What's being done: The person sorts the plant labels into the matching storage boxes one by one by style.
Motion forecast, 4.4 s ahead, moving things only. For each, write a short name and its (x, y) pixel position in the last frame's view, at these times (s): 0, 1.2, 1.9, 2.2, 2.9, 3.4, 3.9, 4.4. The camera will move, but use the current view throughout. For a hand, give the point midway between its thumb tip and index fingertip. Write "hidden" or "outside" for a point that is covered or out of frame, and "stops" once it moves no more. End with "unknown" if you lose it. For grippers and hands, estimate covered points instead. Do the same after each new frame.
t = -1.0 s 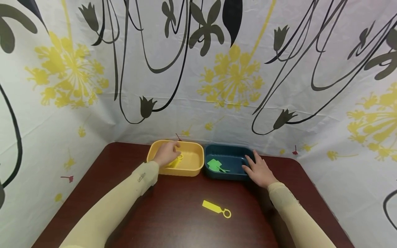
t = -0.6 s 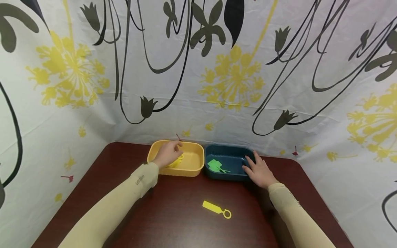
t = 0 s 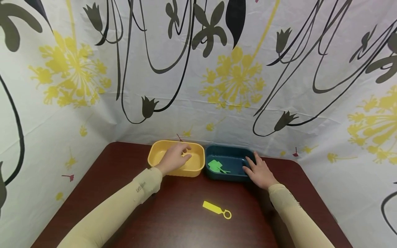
left hand: (195, 153) (216, 172) (226, 189) (229, 196) (229, 211) (228, 215) (225, 216) (221, 216)

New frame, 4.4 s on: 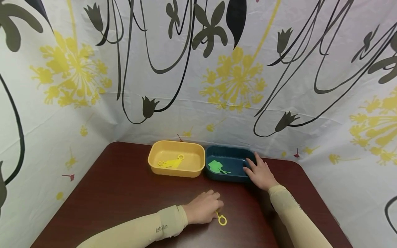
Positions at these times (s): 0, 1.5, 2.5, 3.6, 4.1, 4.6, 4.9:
yellow plant label with ring: (216, 213) (214, 212) (214, 212) (207, 197) (201, 184) (189, 168) (186, 161)
left hand: (221, 217) (219, 216) (219, 215) (213, 197) (207, 185) (195, 168) (192, 161)

